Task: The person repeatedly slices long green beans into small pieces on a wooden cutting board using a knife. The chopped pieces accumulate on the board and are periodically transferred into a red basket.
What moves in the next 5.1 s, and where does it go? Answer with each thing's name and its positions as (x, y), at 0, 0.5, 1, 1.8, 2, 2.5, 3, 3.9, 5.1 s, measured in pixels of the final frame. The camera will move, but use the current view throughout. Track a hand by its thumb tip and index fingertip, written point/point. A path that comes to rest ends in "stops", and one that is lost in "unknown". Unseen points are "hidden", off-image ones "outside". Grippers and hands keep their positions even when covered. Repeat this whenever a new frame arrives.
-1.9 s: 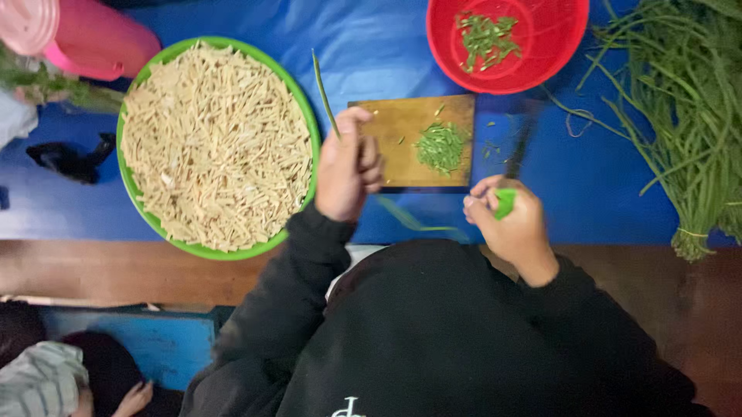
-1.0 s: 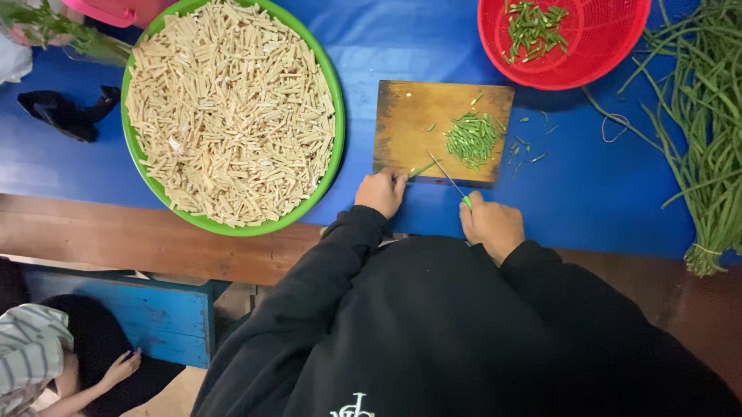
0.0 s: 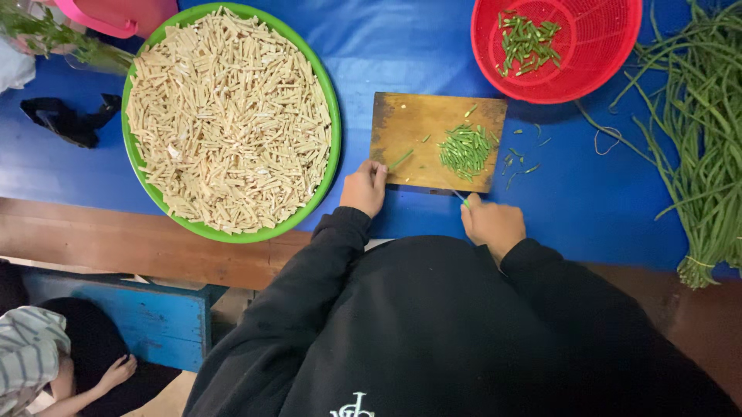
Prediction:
green-handled knife: (452, 189) (463, 188) (455, 189) (443, 183) (451, 189) (448, 187) (441, 178) (445, 186) (446, 186)
single long green bean: (377, 174) (387, 167) (387, 159) (383, 157) (383, 157) stops
left hand: (384, 167)/(379, 170) (410, 168)/(408, 164) (408, 165)/(410, 159) (412, 164)/(408, 163) (411, 163)/(407, 162) (412, 163)/(408, 162) (412, 163)/(409, 162) (409, 164)/(407, 161) (416, 169)/(416, 165)
right hand: (463, 207)/(475, 210) (473, 207)/(484, 209) (467, 208)/(479, 212) (451, 200)/(465, 201) (462, 209)/(475, 212) (458, 204)/(472, 205) (448, 196)/(463, 200) (457, 204)/(471, 205) (458, 206)/(473, 209)

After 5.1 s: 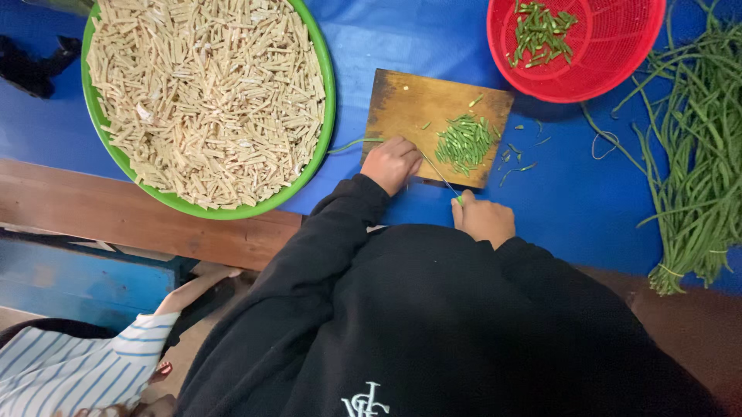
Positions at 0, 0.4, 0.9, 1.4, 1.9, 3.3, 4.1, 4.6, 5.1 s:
left hand: (417, 161)/(417, 157) (413, 153)/(411, 152) (408, 152)/(407, 150) (416, 157)/(414, 155) (406, 152)/(405, 150) (403, 155)/(403, 151) (407, 154)/(407, 150) (407, 153)/(407, 151) (411, 162)/(413, 158)
right hand: (455, 203)/(468, 206) (450, 201)/(464, 202) (456, 202)/(469, 206) (453, 200)/(466, 202) (453, 199)/(466, 201) (449, 196)/(465, 202) (455, 200)/(468, 204) (444, 190)/(460, 195) (460, 202)/(474, 208)

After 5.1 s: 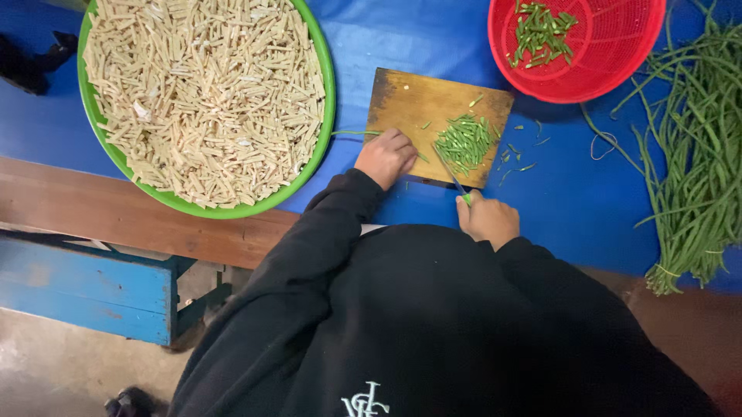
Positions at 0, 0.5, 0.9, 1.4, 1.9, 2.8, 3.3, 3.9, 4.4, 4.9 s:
green-handled knife: (453, 177) (443, 182) (442, 179) (438, 177) (445, 182) (440, 179) (440, 178) (434, 170) (451, 174) (441, 175)
right hand: (460, 199)/(473, 206) (452, 202)/(465, 207) (452, 201)/(465, 204) (449, 201)/(463, 205) (455, 203)/(469, 206) (449, 199)/(462, 203) (450, 200)/(464, 203) (443, 191)/(458, 194) (459, 196)/(471, 203) (452, 199)/(466, 201)

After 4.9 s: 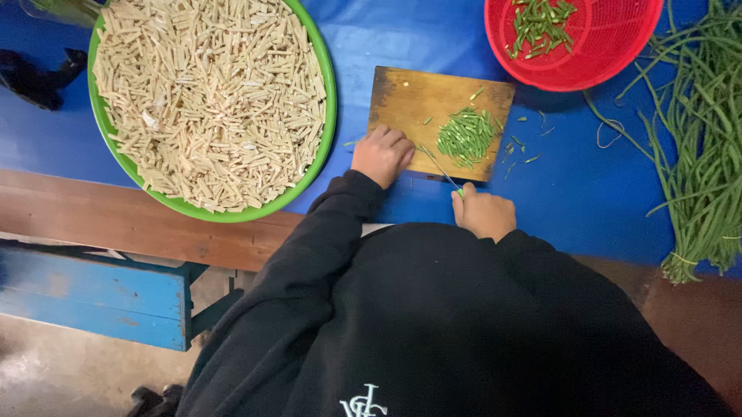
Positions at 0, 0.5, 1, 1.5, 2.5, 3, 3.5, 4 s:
right hand: (456, 196)/(470, 198) (457, 194)/(471, 197) (442, 185)/(458, 189) (459, 193)/(471, 199) (456, 195)/(469, 200) (450, 186)/(466, 196) (459, 197)/(473, 204) (453, 197)/(468, 201)

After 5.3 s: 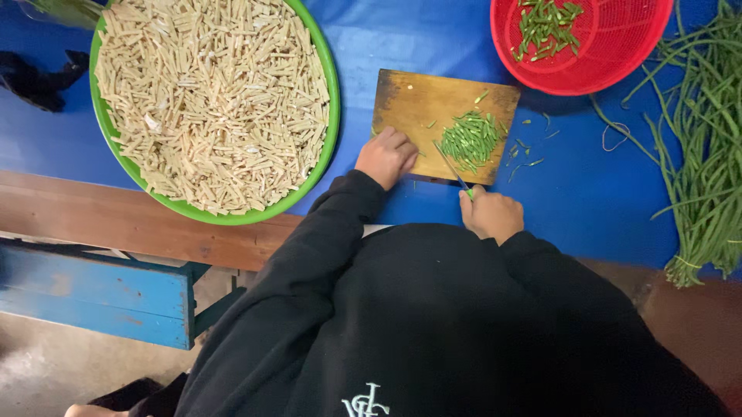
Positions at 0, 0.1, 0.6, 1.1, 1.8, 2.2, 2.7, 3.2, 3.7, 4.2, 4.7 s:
green-handled knife: (454, 173) (451, 173) (439, 174) (442, 174) (454, 180) (444, 174) (443, 175) (449, 178) stops
single long green bean: (392, 144) (393, 144) (395, 144) (400, 147) (404, 146) (404, 145) (404, 146) (406, 150) stops

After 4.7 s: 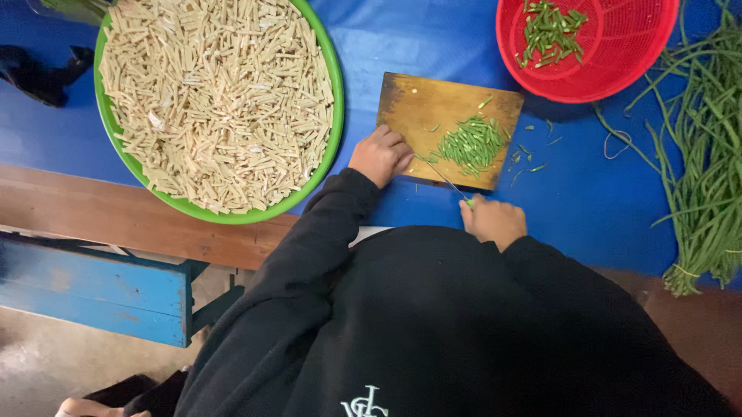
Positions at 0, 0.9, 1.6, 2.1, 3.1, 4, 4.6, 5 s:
green-handled knife: (450, 183) (448, 180) (445, 180) (445, 178) (438, 174) (439, 176) (445, 185) (465, 196)
single long green bean: (410, 154) (407, 154) (409, 154) (409, 154) (407, 147) (403, 150) (386, 182) (397, 188)
left hand: (409, 157)/(408, 154) (404, 157)/(405, 151) (405, 157)/(404, 155) (404, 157)/(403, 154) (400, 153)/(398, 149) (398, 151)/(395, 149) (386, 187)/(378, 184) (399, 196)/(396, 189)
right hand: (464, 204)/(478, 210) (458, 197)/(473, 204) (457, 200)/(472, 204) (459, 198)/(474, 202) (450, 194)/(465, 195) (454, 201)/(468, 201) (453, 201)/(463, 204) (470, 216)/(475, 216)

